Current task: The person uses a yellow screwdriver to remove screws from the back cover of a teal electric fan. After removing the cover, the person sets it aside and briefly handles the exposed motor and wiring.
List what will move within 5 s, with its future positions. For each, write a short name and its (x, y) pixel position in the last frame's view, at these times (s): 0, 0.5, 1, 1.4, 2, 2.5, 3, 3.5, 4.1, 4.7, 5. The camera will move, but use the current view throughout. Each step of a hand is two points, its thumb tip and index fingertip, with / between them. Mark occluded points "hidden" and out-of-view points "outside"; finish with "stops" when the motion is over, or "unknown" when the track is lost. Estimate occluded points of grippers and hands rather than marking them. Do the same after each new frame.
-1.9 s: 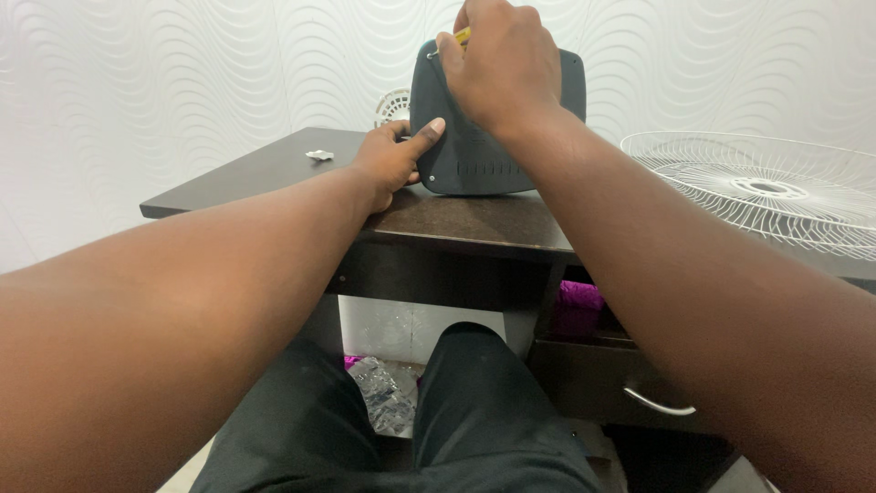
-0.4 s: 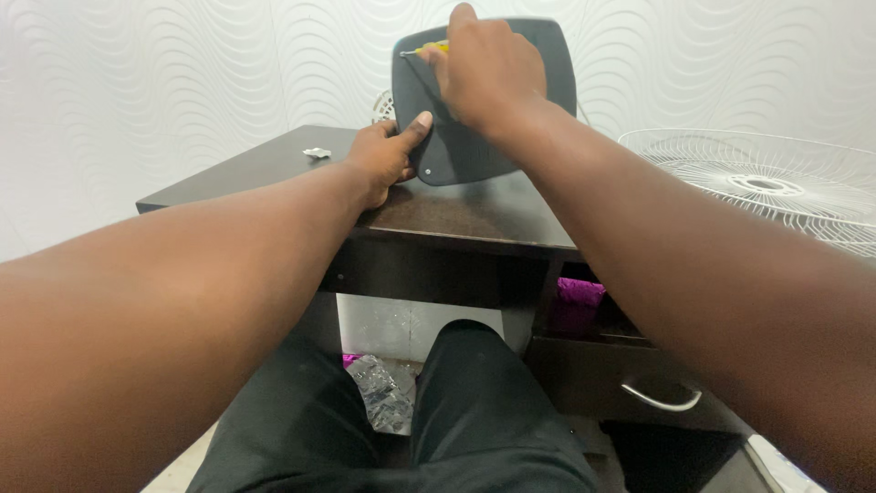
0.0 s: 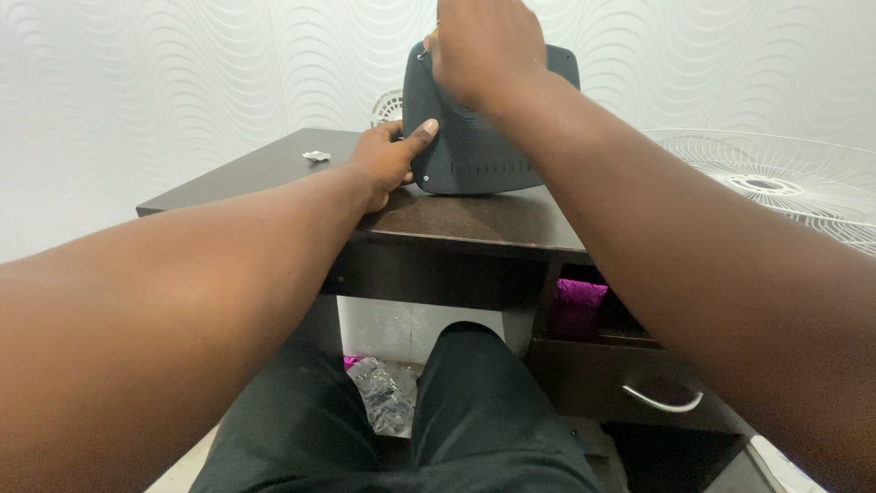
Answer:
yellow screwdriver: (433, 37) (484, 67) (529, 95) (597, 107) (602, 113) (636, 120) (617, 116) (615, 117) (605, 115) stops
teal fan base with dark cover: (487, 120) (489, 121) (495, 114) (489, 116) (493, 115) (514, 114) (495, 117) stops
left hand: (433, 124)/(426, 133) (432, 126)/(428, 138) (370, 128)/(368, 129) (370, 174)/(362, 163) (409, 171)/(379, 159) (409, 171)/(424, 160) (366, 168)/(360, 164) (358, 166)/(338, 167) (350, 161)/(323, 170) (359, 177)/(324, 165) (352, 164)/(336, 161)
right hand: (432, 45)/(451, 37) (421, 37)/(447, 28) (537, 102)/(549, 123) (565, 120)/(580, 141) (547, 137)/(581, 132) (571, 133)/(600, 139) (553, 138)/(586, 137) (554, 140)/(585, 140) (547, 144)/(578, 138) stops

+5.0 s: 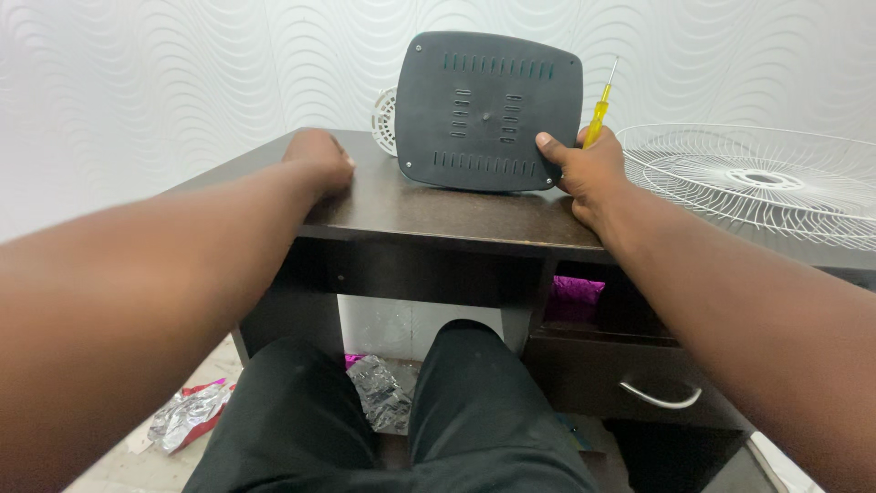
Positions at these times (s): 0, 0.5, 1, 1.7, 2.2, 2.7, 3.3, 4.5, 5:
yellow screwdriver: (601, 108) (586, 103) (585, 103) (585, 104) (584, 105) stops
left hand: (349, 160)/(334, 157) (357, 111)/(356, 109) (546, 68)/(544, 27) (561, 59)/(577, 22) (558, 59)/(574, 19) (559, 62)/(557, 25) (557, 67)/(551, 37) stops
right hand: (543, 139)/(576, 133) (531, 139)/(563, 132) stops

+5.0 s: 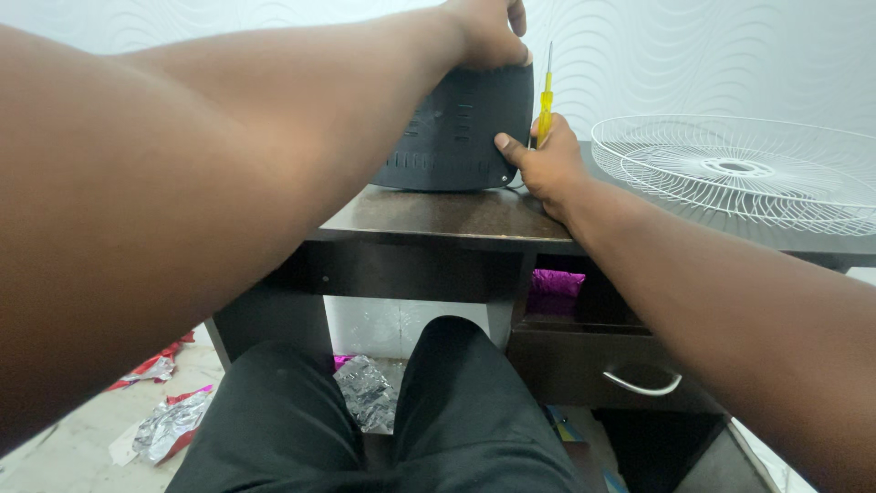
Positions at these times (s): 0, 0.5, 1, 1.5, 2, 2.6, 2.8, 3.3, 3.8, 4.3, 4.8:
yellow screwdriver: (546, 99) (544, 102) (553, 93) (544, 112) (576, 82) (562, 49) (556, 47) (541, 47) (535, 52) (531, 43) (549, 27)
left hand: (524, 60)/(513, 33) (518, 61)/(506, 34) (516, 58)/(507, 44) (510, 66)/(510, 34) (508, 72)/(511, 25) stops
right hand: (499, 139)/(531, 132) (497, 140)/(529, 138) (551, 101)/(548, 131) (542, 118)/(552, 116) (564, 82)/(577, 78) (556, 56)/(563, 42) (550, 55)/(558, 39) (535, 56)/(536, 34) (530, 55)/(533, 35) (529, 22)/(570, 29) (535, 34)/(553, 11)

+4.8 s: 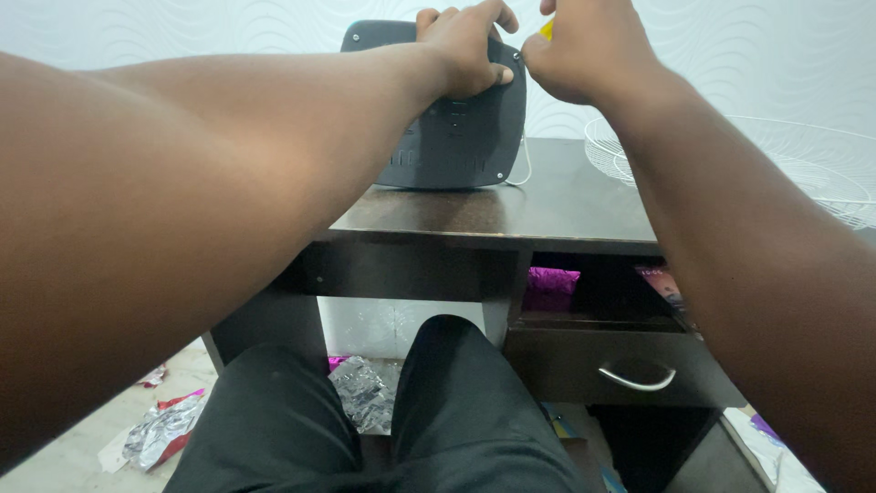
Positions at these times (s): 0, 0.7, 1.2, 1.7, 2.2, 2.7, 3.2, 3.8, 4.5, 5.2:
right hand: (534, 35)/(551, 13) (532, 36)/(568, 30) (539, 43)/(557, 30) (538, 47)/(548, 30) (530, 40)/(567, 39) (532, 36)/(567, 38) (531, 24)/(566, 24) (533, 23)/(570, 28) (522, 30)/(552, 14) (522, 24)/(546, 19)

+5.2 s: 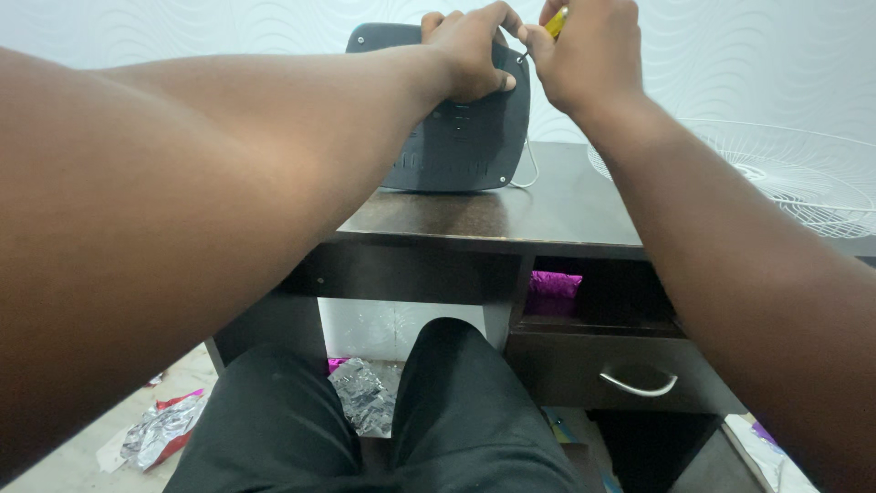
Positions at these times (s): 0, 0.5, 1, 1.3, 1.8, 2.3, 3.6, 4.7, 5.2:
yellow screwdriver: (554, 25) (548, 36) (548, 36) (556, 40) (582, 62) (529, 122) (522, 124) (539, 138) (572, 120)
teal fan base with dark cover: (442, 115) (440, 114) (440, 114) (439, 116) (443, 116) (438, 115) (444, 108) (455, 110) (489, 114)
small silver screw: (520, 60) (517, 58) (517, 61) (516, 63) (518, 60) (518, 60) (526, 59) (550, 67) (576, 60)
left hand: (508, 86)/(514, 34) (507, 86)/(514, 33) (507, 87)/(516, 34) (505, 88)/(514, 35) (505, 88)/(513, 31) (510, 76)/(504, 31) (346, 94)/(345, 129) (394, 167)/(353, 112) (412, 175)/(389, 118)
right hand: (528, 30)/(552, 25) (532, 48)/(551, 40) (529, 44)/(555, 33) (528, 41)/(563, 38) (559, 48)/(576, 73) (541, 110)/(541, 162) (517, 137)/(529, 151) (514, 157)/(548, 110) (549, 133)/(576, 104)

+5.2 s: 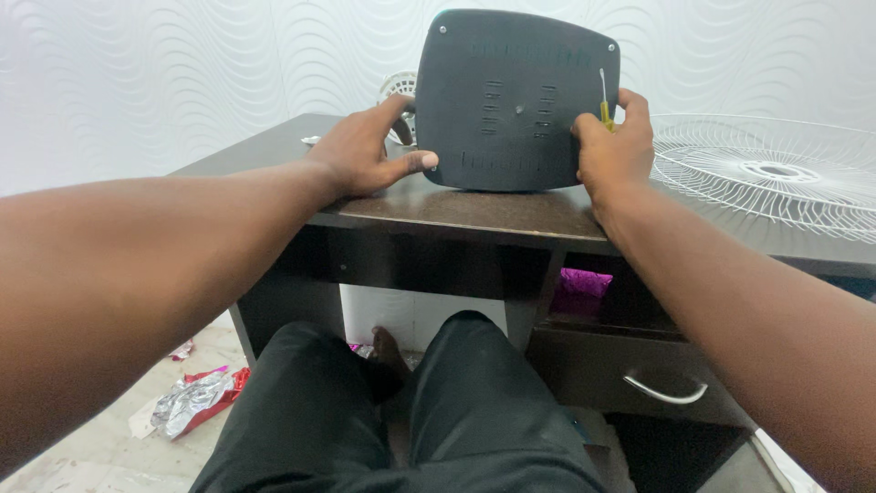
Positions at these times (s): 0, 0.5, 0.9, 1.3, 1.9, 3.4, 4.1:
yellow screwdriver: (605, 110) (611, 112) (611, 112) (606, 111) (573, 97) (522, 142) (511, 130)
teal fan base with dark cover: (517, 103) (537, 101) (538, 99) (544, 97) (550, 94) (536, 97) (544, 99)
left hand: (437, 164)/(416, 106) (438, 167)/(435, 106) (415, 143)/(393, 133) (404, 111)/(382, 142) (416, 98)/(384, 133) (386, 96)/(383, 129) (375, 100)/(365, 118)
right hand: (580, 123)/(609, 93) (594, 122)/(625, 95) (589, 130)/(634, 104) (592, 129)/(628, 101) (563, 102)/(604, 104) (483, 159)/(565, 80) (478, 155)/(569, 70)

